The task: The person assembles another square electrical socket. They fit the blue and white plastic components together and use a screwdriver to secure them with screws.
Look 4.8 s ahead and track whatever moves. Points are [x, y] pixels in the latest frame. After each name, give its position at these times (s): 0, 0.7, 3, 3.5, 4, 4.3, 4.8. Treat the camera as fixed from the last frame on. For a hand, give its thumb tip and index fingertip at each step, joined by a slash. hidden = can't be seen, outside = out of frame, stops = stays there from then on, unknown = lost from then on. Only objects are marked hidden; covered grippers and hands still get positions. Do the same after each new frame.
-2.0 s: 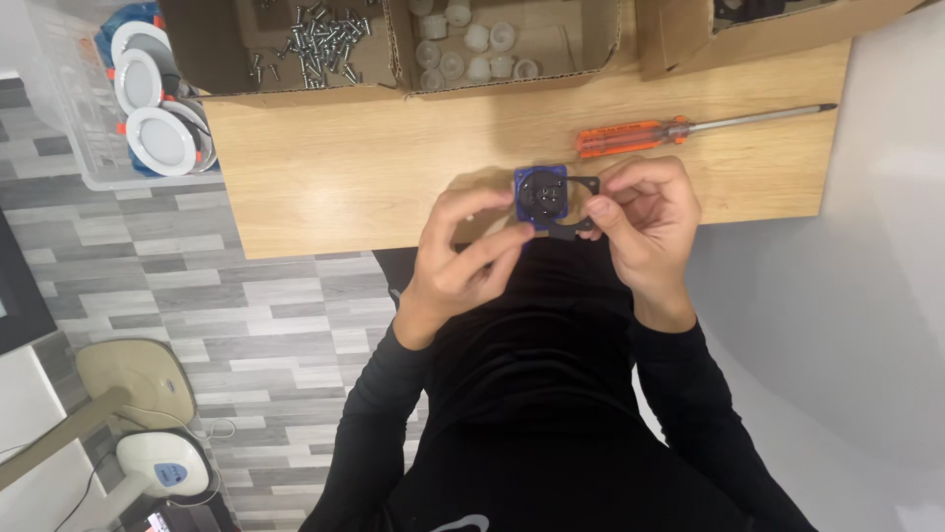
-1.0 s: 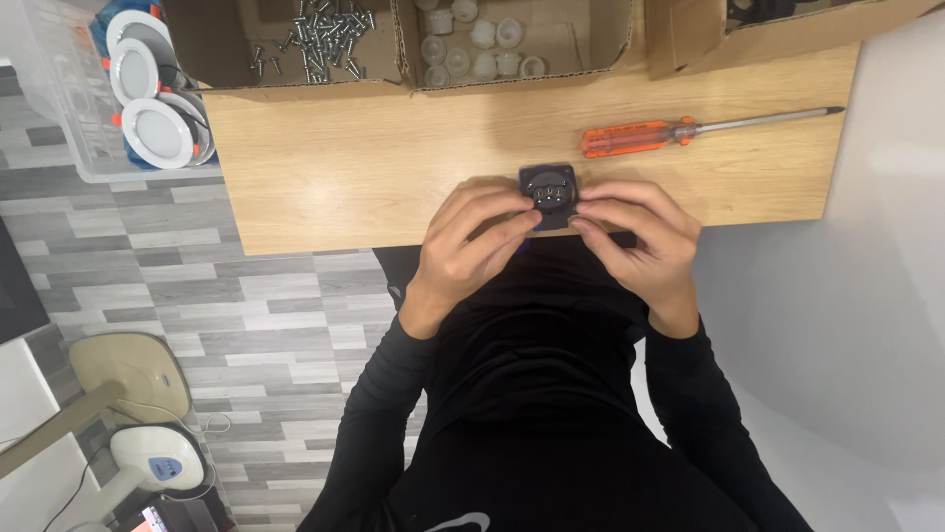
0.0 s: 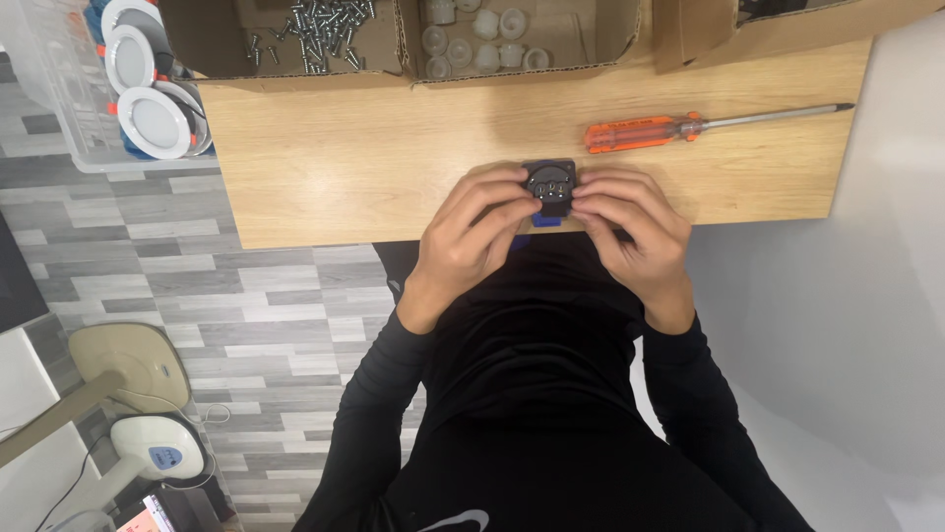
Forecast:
blue socket cover with black terminal core: [549, 191] [551, 189] [545, 214] [545, 214] [545, 214] [545, 214] [517, 216]
black square gasket: [551, 188] [551, 191] [545, 215] [545, 215] [545, 215] [545, 215] [518, 217]
white square socket housing: hidden hidden hidden hidden hidden [787, 172] [640, 210]
left hand: [534, 203]/[547, 202] [532, 207]/[537, 205] [599, 402]/[603, 386] [601, 401]/[601, 388] [559, 345]/[568, 329] [554, 264]/[526, 183] [534, 244]/[514, 180]

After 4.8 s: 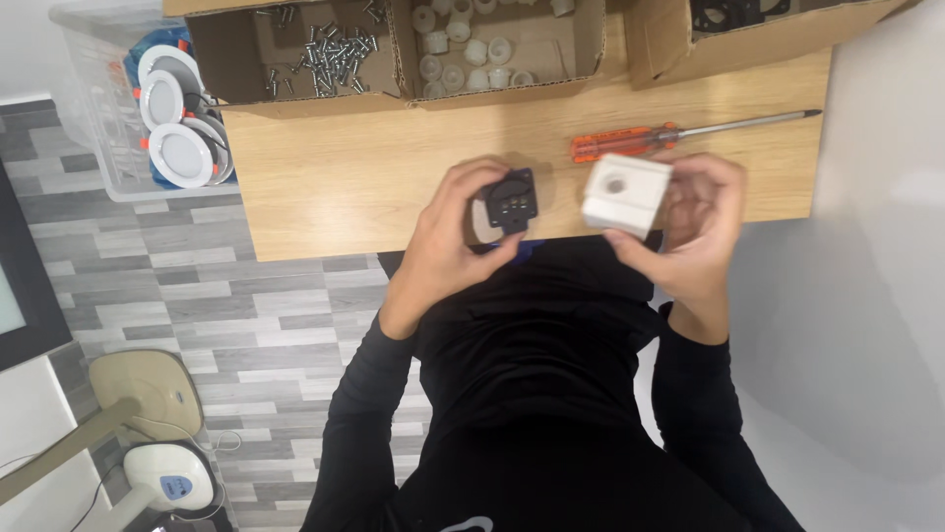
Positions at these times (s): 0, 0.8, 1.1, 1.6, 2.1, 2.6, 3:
blue socket cover with black terminal core: [509, 202] [474, 199] [463, 184] [528, 212] [554, 211] stops
black square gasket: [511, 204] [477, 201] [467, 186] hidden hidden hidden hidden
white square socket housing: [626, 195] [550, 205] [547, 204] [563, 206] [559, 212] [557, 205] [557, 202]
left hand: [528, 233]/[505, 169] [493, 238]/[454, 162] [490, 227]/[441, 142] [543, 256]/[526, 179] [559, 246]/[569, 209] [561, 244]/[571, 205] [567, 241]/[569, 208]
right hand: [602, 233]/[679, 164] [538, 230]/[570, 171] [537, 232]/[566, 176] [535, 235]/[560, 172] [537, 235]/[568, 165] stops

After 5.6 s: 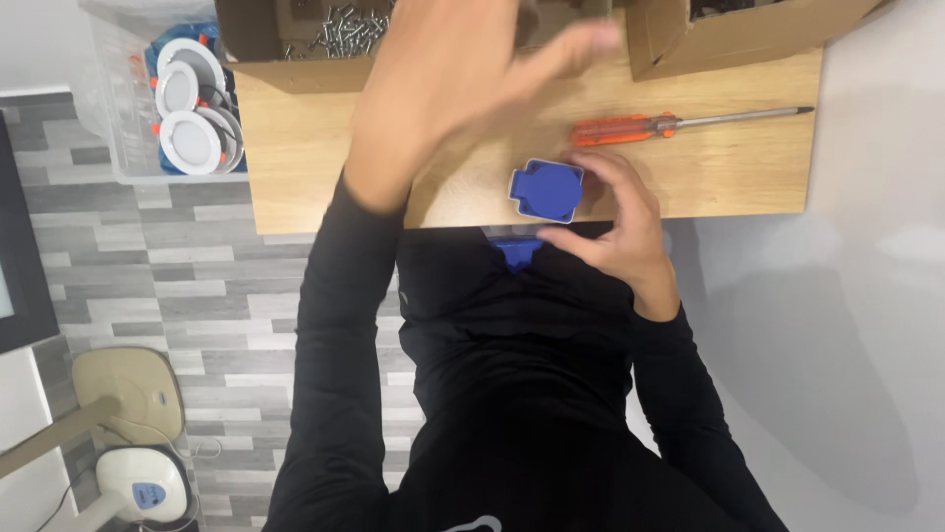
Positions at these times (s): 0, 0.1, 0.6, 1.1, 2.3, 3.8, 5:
blue socket cover with black terminal core: [548, 191] [548, 191] [548, 191] [543, 187] [522, 193] [558, 272] [541, 196]
white square socket housing: [546, 192] [546, 192] [546, 192] [536, 192] [515, 197] [559, 239] [534, 199]
small white plastic cable gland: hidden [560, 31] [635, 194] [635, 188] [559, 215] hidden hidden
orange-handled screwdriver: [669, 124] [669, 124] [669, 124] [669, 124] [669, 124] [669, 124] [670, 148]
left hand: [617, 30]/outside [600, 124]/[565, 50] [610, 257]/[637, 188] [524, 222]/[560, 215] [548, 227]/[530, 162] [573, 297]/[558, 261] [570, 222]/[540, 175]
right hand: [535, 232]/[571, 159] [573, 218]/[595, 153] [631, 204]/[651, 189] [628, 197]/[650, 188] [557, 222]/[564, 211] [601, 293]/[605, 249] [663, 137]/[683, 120]

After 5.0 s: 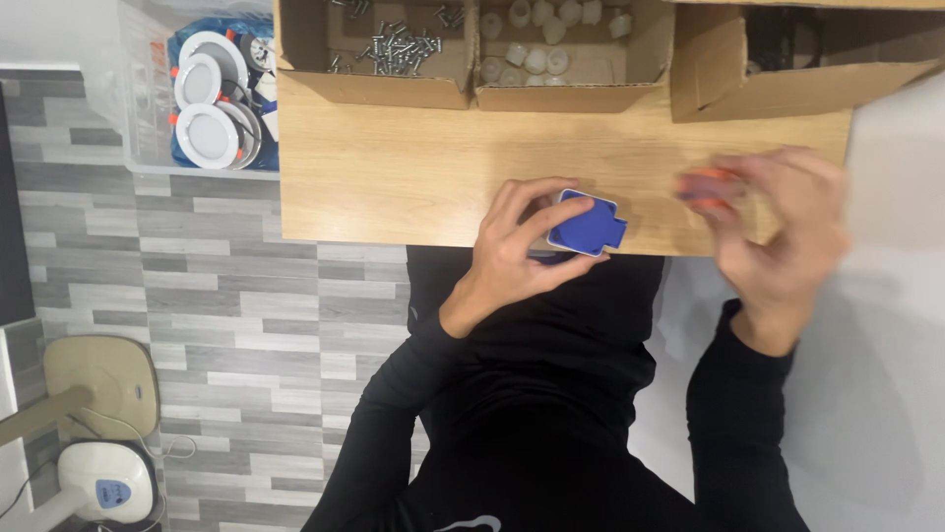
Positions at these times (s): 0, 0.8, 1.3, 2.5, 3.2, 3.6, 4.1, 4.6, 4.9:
orange-handled screwdriver: [709, 188] [561, 52] [475, 21] [783, 179] [762, 208] [776, 206] [789, 234] [726, 235] [721, 226]
small silver screw: hidden hidden hidden [503, 162] [523, 188] [545, 203] [619, 239] [616, 243] [627, 247]
left hand: [607, 252]/[586, 204] [606, 241]/[592, 196] [606, 237]/[596, 189] [507, 181]/[493, 136] [522, 189]/[528, 175] [544, 200]/[546, 191] [574, 256]/[612, 205] stops
right hand: [711, 178]/[736, 165] [593, 70]/[675, 25] [481, 34]/outside [914, 229]/[873, 173] [879, 257]/[858, 198] [902, 241]/[870, 154] [894, 243]/[885, 168] [771, 230]/[778, 185] [760, 233]/outside

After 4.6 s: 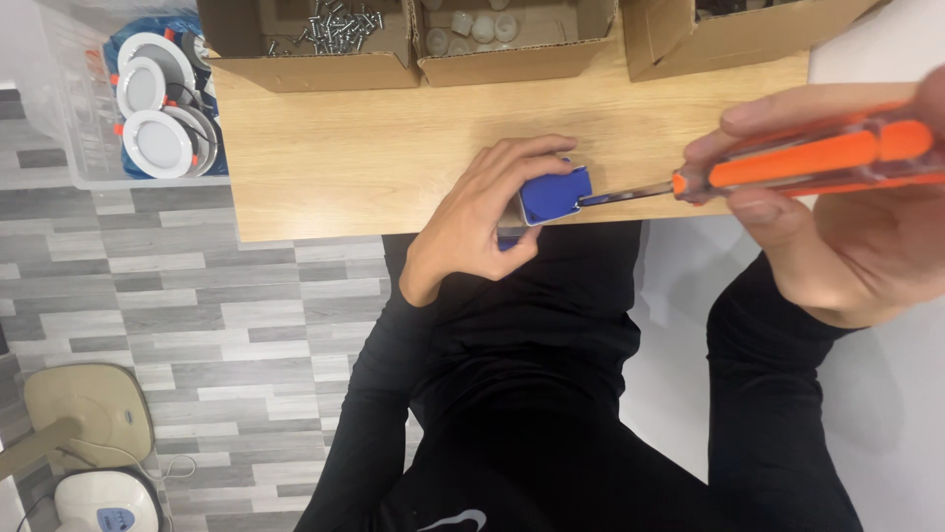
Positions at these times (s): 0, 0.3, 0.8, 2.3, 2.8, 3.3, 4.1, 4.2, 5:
white square socket housing: [546, 201] [547, 203] [546, 204] [547, 206] [547, 203] [549, 207] [556, 214] stops
orange-handled screwdriver: [687, 183] [678, 172] [679, 185] [675, 188] [676, 204] [687, 194] [683, 184] [681, 185] [691, 210]
small silver screw: [576, 204] [582, 204] [579, 204] [586, 208] [597, 208] hidden hidden hidden hidden
left hand: [537, 230]/[569, 169] [542, 233]/[571, 171] [544, 233]/[571, 171] [549, 236]/[572, 170] [552, 234]/[571, 169] [556, 237]/[572, 169] [562, 241]/[572, 178] [564, 243]/[572, 180] [566, 244]/[577, 205]
right hand: [729, 171]/[732, 123] [718, 177]/[891, 17] [731, 131]/[660, 169] [649, 190]/[751, 115] [733, 216]/[807, 141] [595, 195]/[746, 136] [650, 154]/[749, 99] [635, 143]/[758, 122] unknown

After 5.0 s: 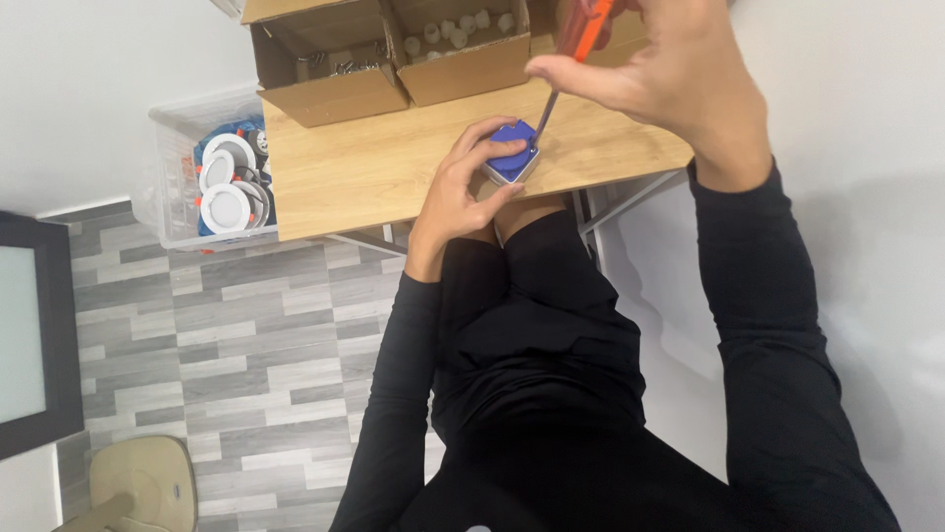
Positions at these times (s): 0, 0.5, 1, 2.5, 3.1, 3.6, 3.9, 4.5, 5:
blue socket cover with black terminal core: [512, 149] [511, 149] [512, 140] [501, 130] [494, 124] [496, 123] [486, 108] [492, 119] [492, 119]
white square socket housing: [509, 161] [508, 160] [511, 151] [497, 136] [490, 129] [491, 128] [483, 114] [491, 124] [491, 124]
orange-handled screwdriver: [562, 79] [561, 81] [557, 68] outside outside outside outside [593, 54] [596, 54]
small silver screw: hidden hidden hidden hidden hidden hidden [359, 4] [412, 79] [425, 81]
left hand: [525, 183]/[525, 147] [524, 183]/[525, 146] [526, 176]/[525, 138] [513, 173]/[517, 131] [515, 165]/[511, 119] [517, 165]/[512, 117] [497, 155]/[490, 113] [428, 90]/[427, 67] [432, 96]/[434, 75]

